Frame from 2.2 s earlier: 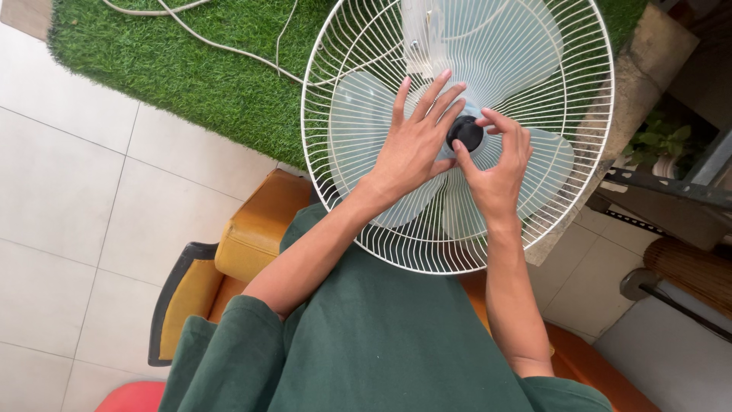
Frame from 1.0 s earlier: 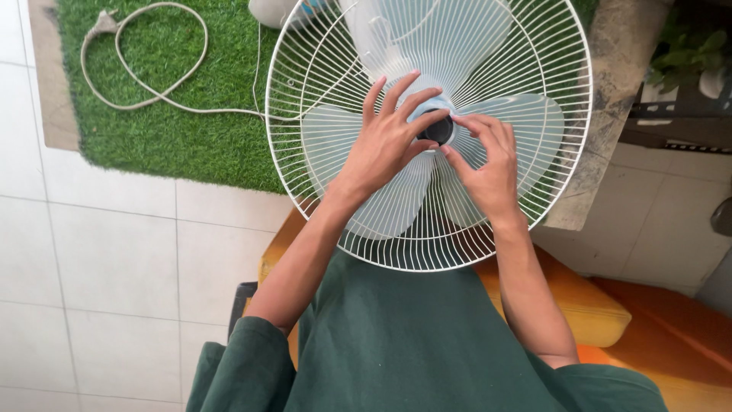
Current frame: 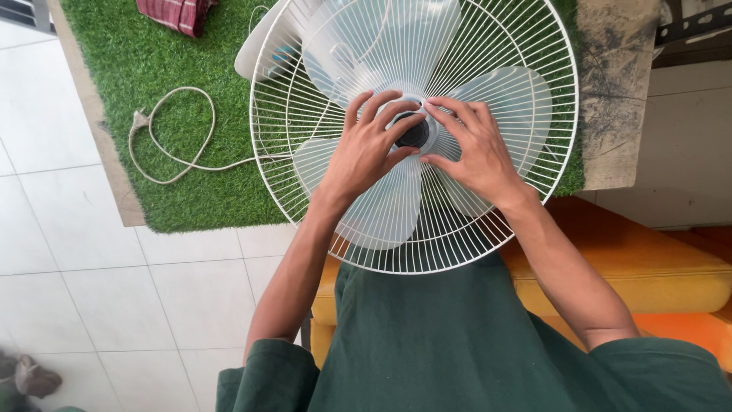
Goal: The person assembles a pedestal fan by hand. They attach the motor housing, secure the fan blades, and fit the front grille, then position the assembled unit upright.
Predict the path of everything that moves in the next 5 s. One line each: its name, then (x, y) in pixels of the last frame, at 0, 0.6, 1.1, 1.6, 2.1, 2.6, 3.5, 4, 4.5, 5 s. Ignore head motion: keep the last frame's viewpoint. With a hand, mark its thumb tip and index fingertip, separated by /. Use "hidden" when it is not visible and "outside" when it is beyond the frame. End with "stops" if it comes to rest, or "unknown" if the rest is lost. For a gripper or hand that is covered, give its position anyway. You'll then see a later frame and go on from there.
black fan blade cap: (411, 129) (403, 134) (400, 137) (396, 138) (393, 139) (395, 139) (398, 136) (408, 129) (418, 131) (417, 134)
left hand: (415, 156)/(421, 114) (419, 154)/(415, 120) (424, 154)/(411, 122) (412, 161)/(414, 120) (401, 164)/(416, 128) (407, 162)/(411, 125) (416, 154)/(411, 116) (190, 60)/(185, 46) (242, 58)/(207, 35) (260, 63)/(233, 35)
right hand: (424, 167)/(426, 106) (421, 167)/(423, 110) (423, 169)/(421, 114) (418, 173)/(420, 114) (417, 174)/(419, 117) (417, 172)/(421, 116) (416, 170)/(420, 112) (588, 181)/(585, 171) (461, 161)/(455, 153) (417, 160)/(412, 153)

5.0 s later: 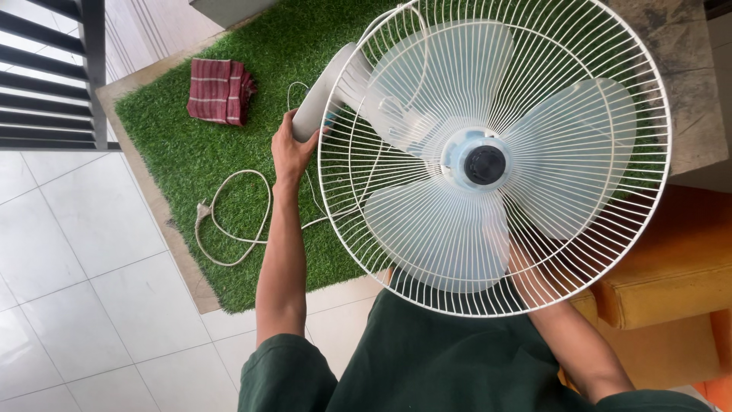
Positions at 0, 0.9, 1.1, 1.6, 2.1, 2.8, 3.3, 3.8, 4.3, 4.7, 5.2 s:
white electric fan with wire grille: (483, 152) (476, 151) (475, 150) (476, 153) (469, 142) (503, 82) (531, 73) (531, 59) (507, 69) (494, 84) (487, 82)
black fan blade cap: (485, 165) (479, 165) (480, 163) (490, 164) (475, 142) (503, 74) (533, 66) (521, 67) (518, 76) (517, 89) (511, 86)
left hand: (330, 131)/(302, 113) (311, 132)/(276, 110) (310, 130)/(273, 109) (282, 201)/(260, 145) (266, 188)/(253, 168) (285, 182)/(278, 167) (319, 182)/(313, 171) (338, 175)/(332, 160) (324, 166)/(313, 149) (325, 169)/(310, 152) (325, 169)/(305, 148)

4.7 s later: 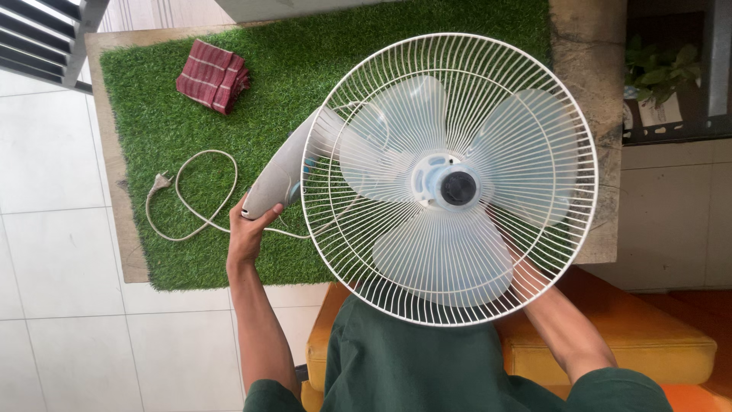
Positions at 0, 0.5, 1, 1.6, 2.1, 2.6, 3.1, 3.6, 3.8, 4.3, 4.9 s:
white electric fan with wire grille: (441, 179) (437, 174) (438, 170) (438, 173) (436, 179) (435, 179) (428, 171) (432, 156) (430, 154) (430, 149) (425, 130)
black fan blade cap: (457, 188) (453, 183) (461, 179) hidden hidden (449, 187) (434, 173) (435, 156) (433, 150) (430, 140) (427, 117)
left hand: (280, 210)/(268, 188) (280, 209)/(264, 183) (268, 203)/(267, 185) (269, 206)/(268, 185) (266, 207)/(265, 186) (244, 197)/(263, 188) (265, 200)/(267, 193) (272, 195)/(266, 189) (269, 193)/(261, 185) (267, 193)/(262, 189) (270, 206)/(264, 200)

